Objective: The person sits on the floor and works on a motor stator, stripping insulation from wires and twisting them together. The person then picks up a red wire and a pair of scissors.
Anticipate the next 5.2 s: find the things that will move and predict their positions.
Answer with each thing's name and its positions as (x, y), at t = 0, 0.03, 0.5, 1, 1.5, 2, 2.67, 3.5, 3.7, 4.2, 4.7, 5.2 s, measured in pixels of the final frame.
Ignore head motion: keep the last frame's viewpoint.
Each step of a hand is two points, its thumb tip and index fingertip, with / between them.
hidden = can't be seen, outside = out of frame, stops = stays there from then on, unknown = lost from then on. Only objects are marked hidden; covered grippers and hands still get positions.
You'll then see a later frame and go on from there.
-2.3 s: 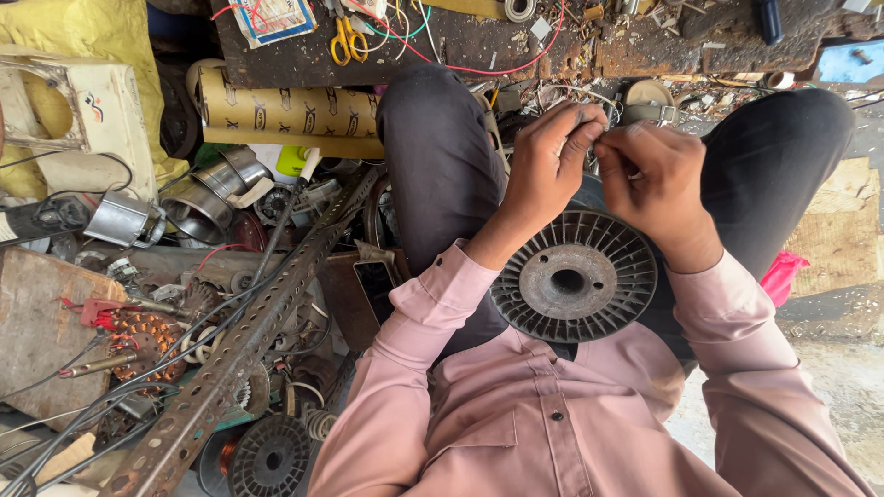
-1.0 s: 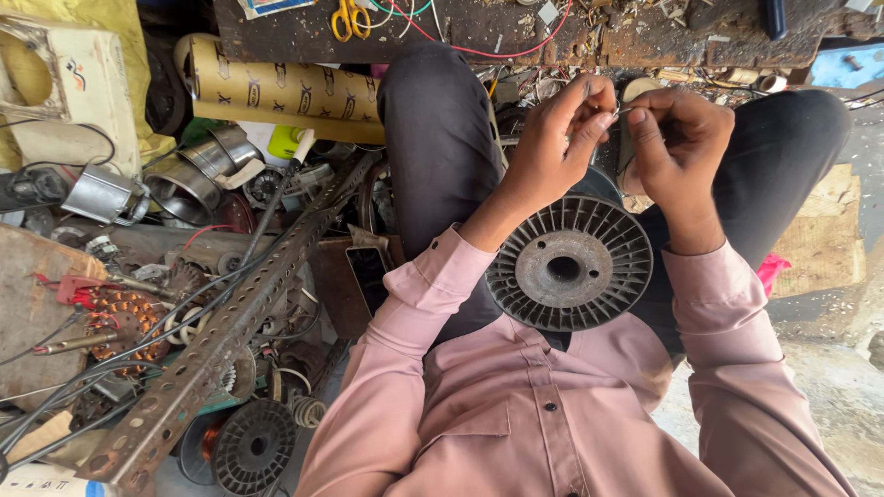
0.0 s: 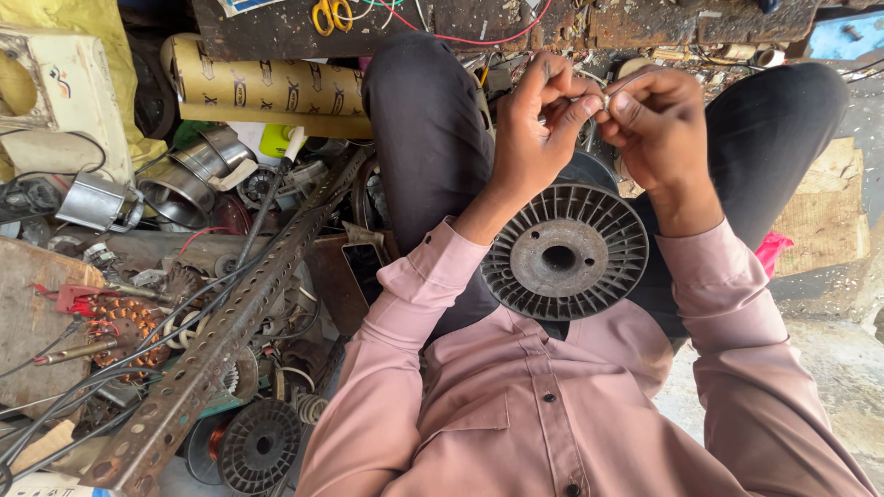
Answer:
short white wire sleeve: (605, 101) (605, 101) (660, 60) (620, 77) (611, 76) (603, 74) (598, 72) (555, 24) (545, 6) (554, 17) stops
flat metal blade: hidden hidden hidden hidden hidden hidden hidden hidden outside (598, 88) (600, 73) (593, 68)
left hand: (595, 93)/(569, 87) (595, 93)/(570, 86) (555, 71)/(555, 54) (590, 46)/(588, 42) (527, 1)/(521, 35) (484, 24)/(458, 22) (603, 89)/(607, 92) (545, 35)/(563, 32) (537, 24)/(551, 26) (543, 26)/(566, 21) (557, 41)/(566, 23) (545, 31)/(570, 31)
right hand: (615, 94)/(613, 93) (616, 92)/(614, 93) (666, 65)/(663, 56) (650, 71)/(637, 91) (627, 89)/(618, 116) (607, 101)/(604, 107) (615, 99)/(610, 111) outside (708, 60)/(698, 70) (606, 116)/(603, 80) (628, 115)/(612, 79) (617, 111)/(601, 81)

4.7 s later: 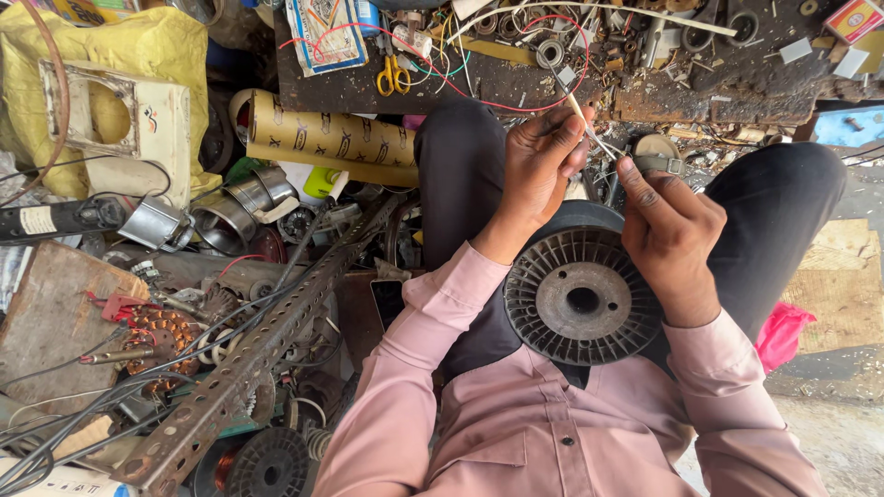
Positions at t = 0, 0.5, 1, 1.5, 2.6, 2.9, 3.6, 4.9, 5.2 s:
thin grey wire: hidden hidden hidden hidden hidden hidden (635, 96) (605, 101) (609, 116)
short white wire sleeve: (576, 109) (574, 105) (580, 113) (600, 131) (602, 129) (607, 140) hidden hidden hidden
flat metal blade: (610, 152) (604, 147) (611, 149) (617, 149) (617, 149) (652, 98) hidden hidden hidden
left hand: (573, 125)/(580, 112) (563, 117)/(583, 117) (574, 127)/(587, 123) (601, 143)/(605, 143) (608, 149)/(605, 147) (603, 145)/(606, 143) (622, 156)/(616, 147) (597, 144)/(601, 142) (604, 150)/(609, 148)
right hand: (636, 187)/(622, 158) (626, 182)/(612, 159) (619, 182)/(616, 155) (624, 180)/(627, 151) (621, 169)/(620, 148) (667, 147)/(662, 161) (629, 112)/(628, 121) (606, 158)/(607, 150) (615, 160)/(612, 153)

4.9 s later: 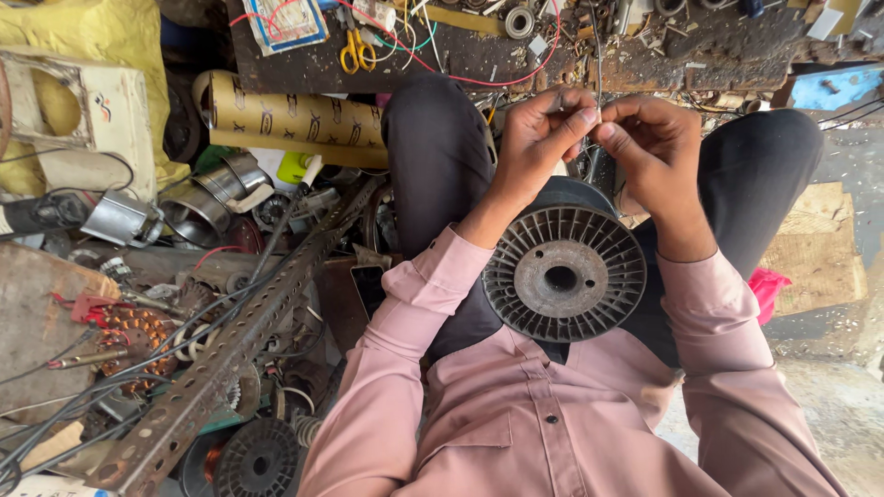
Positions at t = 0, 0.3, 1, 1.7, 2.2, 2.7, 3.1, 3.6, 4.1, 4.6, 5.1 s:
thin grey wire: (598, 69) (602, 86) (621, 69) (641, 128) (747, 46) (736, 49) (733, 59) (677, 74) (621, 90) (638, 111) (621, 91)
short white wire sleeve: hidden hidden hidden (594, 107) (510, 50) (613, 86) (649, 122) hidden hidden hidden hidden
left hand: (589, 116)/(593, 114) (596, 122)/(602, 121) (609, 131)/(599, 109) (583, 99)/(596, 95) (484, 58)/(495, 53) (608, 112)/(606, 80) (609, 122)/(615, 91) (596, 105)/(612, 88) (626, 104)/(623, 95) (630, 115)/(629, 113) (624, 106)/(620, 86)
right hand: (598, 131)/(600, 122) (608, 133)/(604, 125) (609, 109)/(610, 93) (616, 154)/(607, 162) (729, 131)/(683, 153) (751, 83)/(699, 116) (752, 84)/(706, 135) (633, 146)/(633, 183) (642, 125)/(637, 95) (715, 70)/(700, 80) (635, 95)/(627, 101)

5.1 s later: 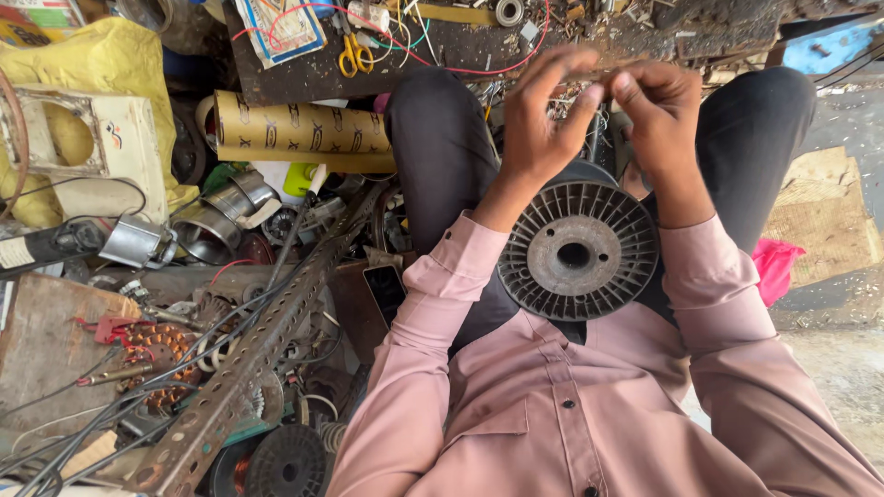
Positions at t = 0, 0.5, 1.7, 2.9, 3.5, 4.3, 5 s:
dark grey rag: hidden hidden (665, 272) (817, 365) (755, 287) (718, 306) hidden
left hand: (601, 88)/(595, 70) (603, 92)/(607, 84) (472, 112)/(462, 119) outside outside/(877, 291) outside outside
right hand: (611, 78)/(605, 85) (604, 110)/(605, 123) unknown

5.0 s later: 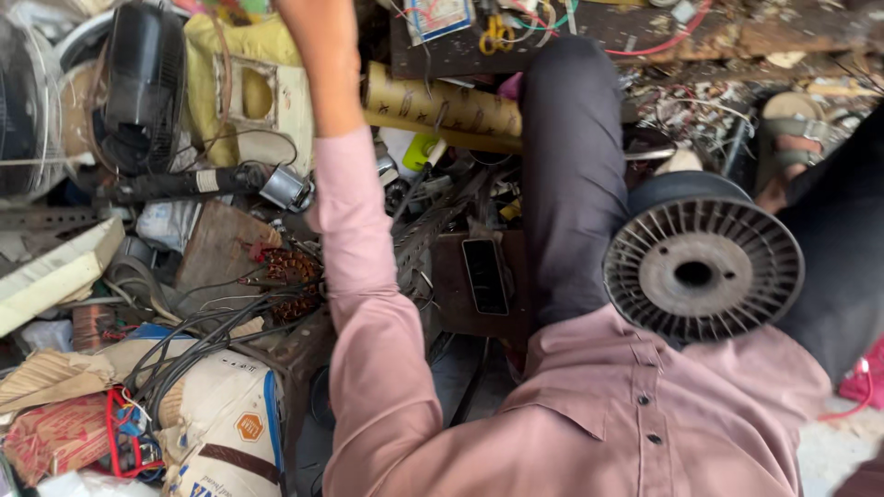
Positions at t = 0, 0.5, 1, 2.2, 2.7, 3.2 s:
red wire: (660, 47) (546, 22) (461, 2) (729, 58) (732, 65) (727, 69)
thin grey wire: hidden (378, 92) hidden (600, 67) (598, 78) (590, 82)
left hand: outside (240, 43)/(264, 46) (369, 181)/(387, 173) (763, 29)/(741, 40) (765, 45)/(748, 51) (753, 53)/(733, 60)
right hand: (831, 216)/(842, 209) (482, 3)/outside outside (797, 51)/(806, 42) (796, 70)/(800, 45) (774, 74)/(781, 58)

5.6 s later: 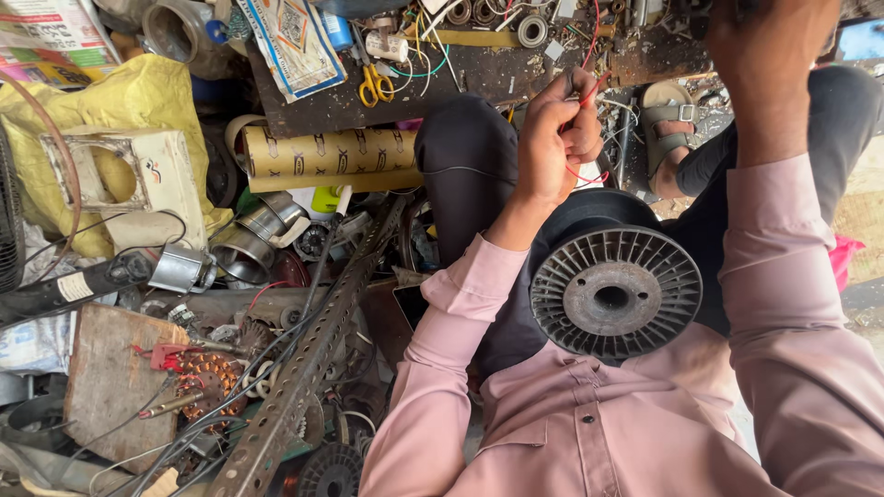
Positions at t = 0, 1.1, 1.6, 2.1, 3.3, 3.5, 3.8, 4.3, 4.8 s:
red wire: (588, 94) (597, 62) (572, 67) (583, 88) (601, 102) (611, 88) (591, 108) (600, 87) (584, 100)
thin grey wire: (467, 170) (463, 181) (457, 192) hidden hidden (528, 162) (509, 157) (480, 150) (451, 143)
dark metal pliers: hidden (789, 22) (761, 24) hidden hidden hidden hidden hidden hidden
orange-handled scissors: hidden hidden hidden (788, 226) (783, 253) (797, 262) (785, 302) (765, 429) (745, 401)
left hand: (573, 105)/(587, 102) (592, 87)/(592, 83) (561, 91)/(562, 86) (571, 104)/(568, 99) (597, 111)/(594, 109) (600, 101)/(598, 101) (584, 118)/(584, 118) (612, 105)/(608, 105) (587, 97)/(574, 101)

